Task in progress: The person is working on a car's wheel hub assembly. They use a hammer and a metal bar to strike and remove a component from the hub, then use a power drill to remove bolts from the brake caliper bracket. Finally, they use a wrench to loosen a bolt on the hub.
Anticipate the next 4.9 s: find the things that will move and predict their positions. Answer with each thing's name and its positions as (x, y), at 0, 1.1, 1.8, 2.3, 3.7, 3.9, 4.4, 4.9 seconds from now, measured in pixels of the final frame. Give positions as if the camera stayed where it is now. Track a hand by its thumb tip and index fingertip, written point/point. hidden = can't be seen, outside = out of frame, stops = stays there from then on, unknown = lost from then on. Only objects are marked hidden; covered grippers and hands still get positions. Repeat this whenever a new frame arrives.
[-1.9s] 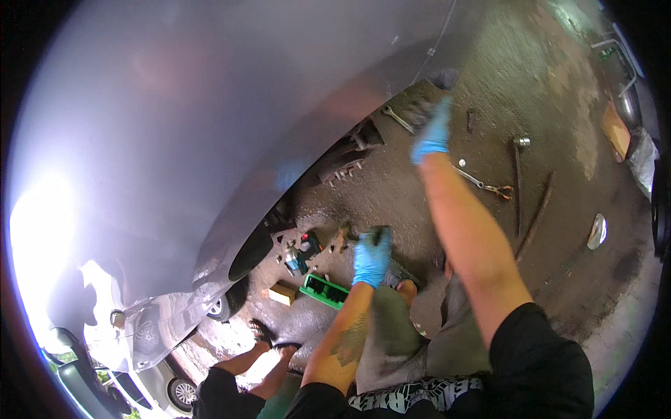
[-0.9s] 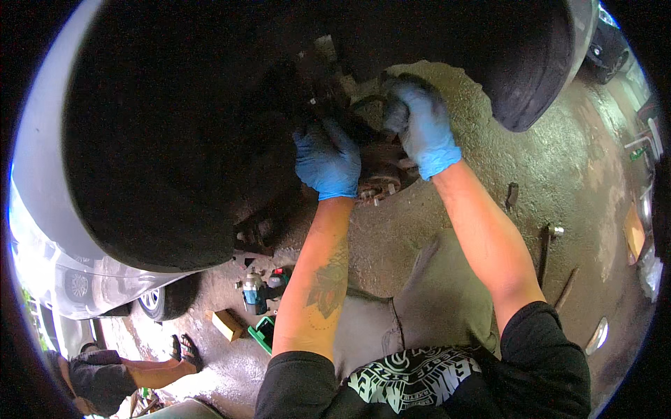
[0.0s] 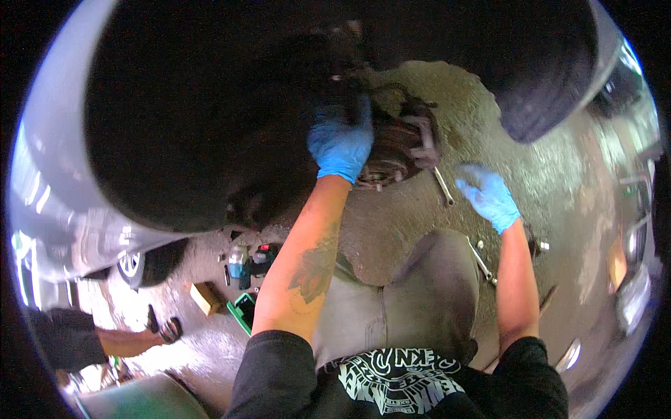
rusty brake rotor and hub assembly: (383, 155) (385, 158) (381, 157) (379, 159) (369, 163) stops
left hand: (360, 105)/(343, 102) (336, 143)/(340, 139) (320, 134)/(327, 124) (315, 131)/(323, 124) (334, 120)/(339, 121) (334, 111)/(342, 116) (361, 112)/(360, 115) (346, 120)/(353, 123)
right hand: (459, 181)/(465, 169) (418, 106)/(418, 96) (398, 135)/(405, 107) (394, 136)/(407, 110) (322, 114)/(319, 104) (317, 132)/(310, 122) (331, 129)/(328, 119) (333, 125)/(338, 122)

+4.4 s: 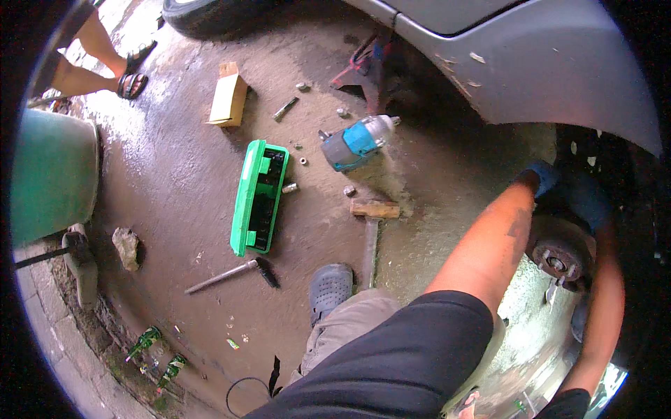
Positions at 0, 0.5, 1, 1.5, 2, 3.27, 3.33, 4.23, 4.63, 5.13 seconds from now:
left hand: (559, 187)/(548, 180) (548, 174)/(539, 176) (302, 180)/(295, 164) (336, 207)/(333, 203) (526, 159)/(524, 157) (543, 164)/(541, 153) (540, 165)/(538, 155) (541, 169)/(541, 167) (544, 173)/(545, 170) (540, 156)/(540, 154)
right hand: (563, 185)/(564, 173) (554, 175)/(551, 173) (550, 177)/(549, 178) (549, 183)/(546, 178) (540, 168)/(541, 163) (559, 167)/(559, 160) (560, 169)/(560, 162) (557, 186)/(558, 174) (558, 189)/(558, 176) (553, 179)/(554, 167)

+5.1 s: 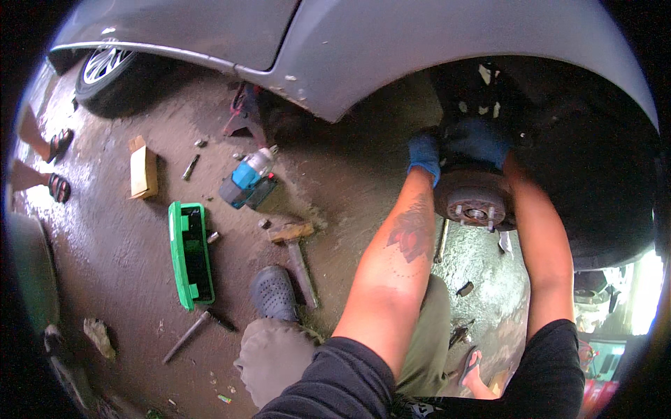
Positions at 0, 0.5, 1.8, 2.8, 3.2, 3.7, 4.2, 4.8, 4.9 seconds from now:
teal cordless impact wrench: (250, 179) (250, 179) (250, 179) (250, 179) (250, 179) (262, 176) (384, 242) (554, 274) (557, 299)
black impact socket: (223, 323) (223, 323) (223, 323) (225, 323) (328, 180) (388, 196) (483, 255) (539, 295) (534, 309)
left hand: (436, 131)/(437, 130) (442, 143)/(441, 142) (433, 168)/(427, 163) (199, 333)/(197, 332) (235, 316)/(232, 308) (277, 184)/(270, 174) (362, 265)/(367, 222) (501, 307)/(508, 259) (502, 321)/(518, 275)
right hand: (448, 146)/(448, 135) (453, 138)/(457, 134) (463, 124)/(463, 118) (241, 327)/(250, 320) (317, 185)/(322, 193) (389, 201)/(378, 188) (475, 269)/(465, 232) (535, 300)/(522, 285) (535, 305)/(515, 308)

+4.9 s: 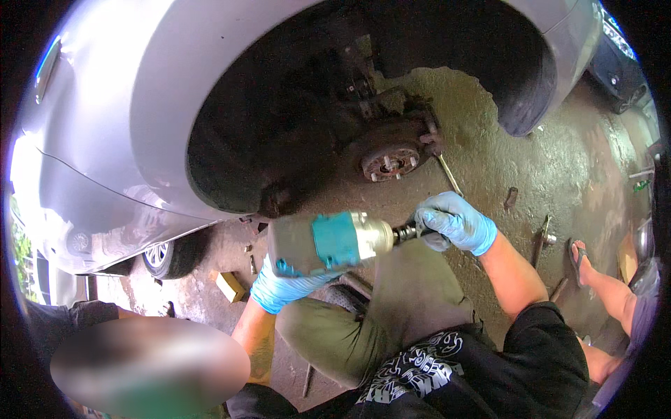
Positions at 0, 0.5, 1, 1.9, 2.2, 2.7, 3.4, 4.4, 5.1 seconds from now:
teal cordless impact wrench: (327, 243) (310, 294) (286, 171) (293, 170) (314, 151) (321, 120) (326, 110) (351, 156) (347, 166)
black impact socket: (411, 230) (395, 252) hidden hidden hidden hidden hidden hidden hidden
left hand: (350, 266)/(342, 228) (334, 303)/(322, 270) (305, 176)/(300, 182) (321, 140)/(319, 138) (334, 134)/(332, 134) (325, 145)/(324, 140) (322, 143)/(324, 140) (355, 137)/(347, 133) (333, 117)/(335, 111)
right hand: (419, 223)/(416, 233) (391, 262)/(379, 251) (385, 110)/(391, 104) (386, 115)/(390, 109) (392, 115)/(394, 104) (392, 115)/(398, 108) (387, 109)/(396, 103) (405, 114)/(407, 102) (391, 110)/(383, 97)

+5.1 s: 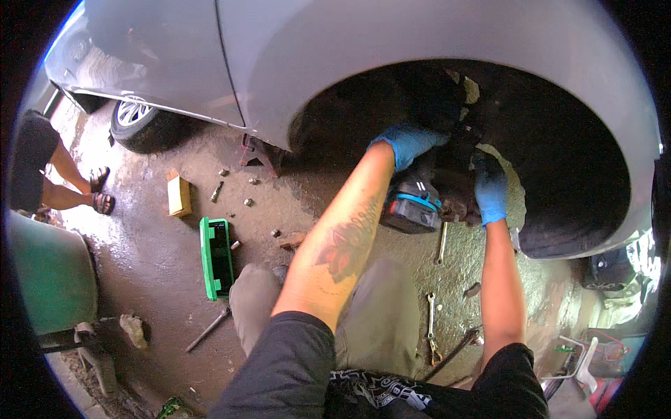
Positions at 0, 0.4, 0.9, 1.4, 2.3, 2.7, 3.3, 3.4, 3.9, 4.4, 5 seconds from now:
teal cordless impact wrench: (417, 183) (429, 188) (464, 196) (440, 207) (437, 206) (439, 207) (447, 197) (454, 197) (452, 193) (440, 191) (435, 187)
rusty brake rotor and hub assembly: (453, 201) (395, 183) stops
left hand: (445, 138)/(439, 132) (417, 141)/(427, 147) (417, 149)/(427, 149) (419, 149)/(429, 148) (420, 147)/(428, 145) (419, 147)/(427, 144) (420, 146)/(424, 141) (421, 147)/(424, 141) (421, 137)/(428, 132) (420, 138)/(429, 136) (419, 137)/(429, 137)
right hand: (472, 169)/(474, 154) (431, 151)/(436, 137) (441, 155)/(447, 139) (427, 167)/(429, 162) (424, 160)/(426, 155) (427, 162)/(429, 158) (431, 155)/(429, 158) (440, 166)/(440, 169) (430, 142)/(433, 134) (407, 136)/(419, 131) (401, 133)/(412, 130)

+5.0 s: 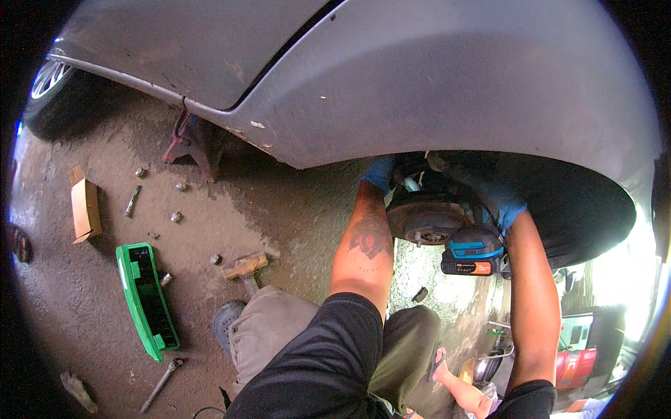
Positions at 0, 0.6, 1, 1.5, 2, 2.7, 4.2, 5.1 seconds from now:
teal cordless impact wrench: (474, 228) (478, 224) (485, 223) (500, 209) (421, 250) (221, 222) (198, 219) (198, 219)
silver combination wrench: hidden hidden hidden (393, 317) (393, 317) hidden (372, 281) (339, 215)
left hand: (399, 147)/(405, 147) (396, 145)/(402, 148) (397, 144)/(405, 149) (407, 153)/(403, 143) (371, 188)/(368, 180) (227, 237)/(211, 200) (373, 274)/(374, 253) (361, 202)/(363, 190)
right hand: (449, 163)/(441, 155) (441, 168)/(435, 157) (439, 165)/(435, 153) (479, 168)/(467, 151) (416, 278)/(420, 240) (340, 262)/(333, 224) (399, 293)/(399, 289) (377, 279)/(370, 263)

